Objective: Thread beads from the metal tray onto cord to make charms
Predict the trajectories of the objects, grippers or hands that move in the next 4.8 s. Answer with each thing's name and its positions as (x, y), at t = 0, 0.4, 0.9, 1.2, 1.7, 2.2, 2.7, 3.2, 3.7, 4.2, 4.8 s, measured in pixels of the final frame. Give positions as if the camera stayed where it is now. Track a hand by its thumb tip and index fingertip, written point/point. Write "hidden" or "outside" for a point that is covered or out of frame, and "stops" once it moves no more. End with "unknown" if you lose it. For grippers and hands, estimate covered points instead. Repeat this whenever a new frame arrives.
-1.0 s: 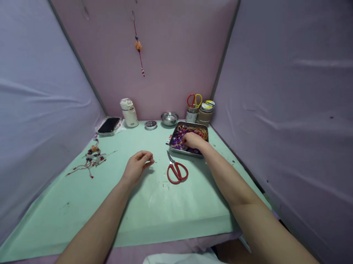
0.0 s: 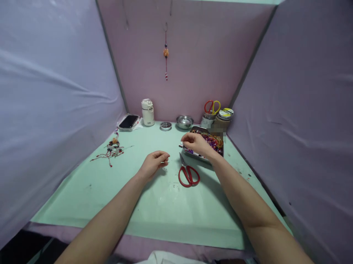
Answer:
small bead: (181, 141) (171, 150) (170, 152) (170, 152) (169, 152) (170, 152) (170, 153) (170, 153) (170, 153) (169, 153) hidden
right hand: (185, 144)/(182, 143) (173, 149)/(172, 147) (172, 150)/(172, 148) (171, 151)/(171, 149) (171, 151)/(171, 149) (171, 150)/(172, 149) (171, 151)/(172, 149) (171, 151)/(172, 149) (170, 152)/(171, 150) (170, 154)/(170, 152) (205, 146)/(203, 147)

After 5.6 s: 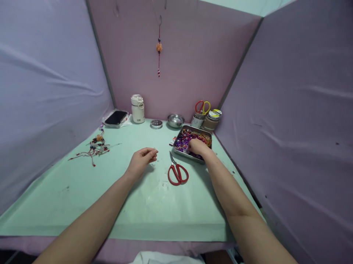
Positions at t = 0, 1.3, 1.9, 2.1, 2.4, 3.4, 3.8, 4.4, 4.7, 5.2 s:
right hand: (190, 149)/(190, 147) (162, 147)/(162, 145) (161, 148)/(161, 146) (161, 148)/(161, 146) (160, 149)/(160, 147) (160, 149)/(160, 148) (159, 150)/(158, 150) (159, 149)/(158, 147) (159, 148)/(159, 150) (158, 149)/(159, 151)

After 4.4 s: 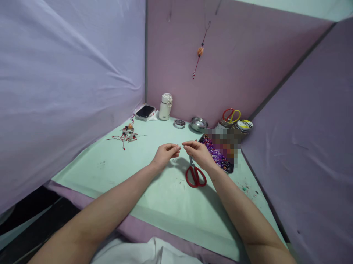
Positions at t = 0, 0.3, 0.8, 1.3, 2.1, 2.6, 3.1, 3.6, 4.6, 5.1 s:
right hand: (185, 146)/(183, 144) (184, 146)/(183, 147) (184, 146)/(183, 149) (185, 145)/(185, 147) (192, 141)/(191, 143) (217, 151)/(215, 151) (212, 157)/(210, 156) (213, 151)/(211, 152) (190, 146)/(190, 144) (189, 147)/(189, 145)

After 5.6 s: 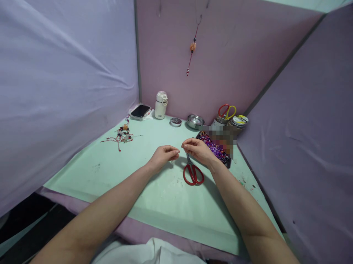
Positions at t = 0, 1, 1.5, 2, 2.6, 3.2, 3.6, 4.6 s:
left hand: (181, 151)/(179, 153) (181, 152)/(180, 154) (178, 147)/(178, 148) (175, 145)/(175, 145) (176, 147)/(176, 147) stops

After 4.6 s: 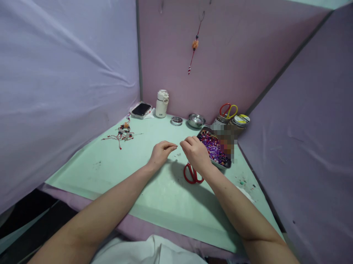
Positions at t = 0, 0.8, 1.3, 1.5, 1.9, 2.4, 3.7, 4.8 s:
left hand: (176, 147)/(178, 148) (176, 147)/(178, 148) (178, 148)/(178, 150) (179, 149)/(179, 152) (179, 152)/(179, 153) (178, 147)/(177, 149) (173, 142)/(172, 144) (169, 138)/(167, 141)
right hand: (183, 145)/(182, 148) (184, 146)/(182, 150) (182, 147)/(181, 149) (181, 147)/(180, 148) (180, 150)/(180, 152) (179, 149)/(178, 150) (182, 142)/(180, 145) (185, 139)/(187, 142)

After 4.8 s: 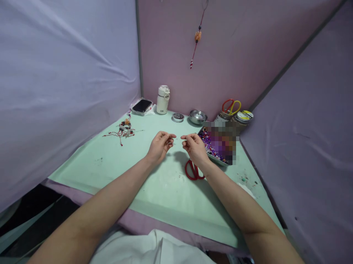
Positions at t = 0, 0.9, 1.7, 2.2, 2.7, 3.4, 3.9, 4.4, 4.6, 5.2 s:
thin beading cord: (178, 139) (178, 143) (178, 143) (178, 143) (176, 143) (176, 143) (175, 144) (171, 148) (170, 150) (167, 151)
left hand: (170, 134)/(168, 137) (177, 142)/(172, 137) (178, 143)/(177, 143) (180, 142)/(178, 143) (179, 141)/(177, 142) (177, 140)/(177, 141) (177, 140)/(178, 143) (172, 135)/(170, 137) (169, 134)/(166, 136) (165, 135)/(163, 134)
right hand: (187, 135)/(188, 138) (179, 141)/(181, 139) (180, 141)/(180, 142) (178, 142)/(181, 140) (176, 143)/(179, 143) (176, 145)/(177, 145) (175, 147)/(175, 150) (174, 150)/(174, 150) (173, 150)/(175, 145) (172, 154)/(175, 147)

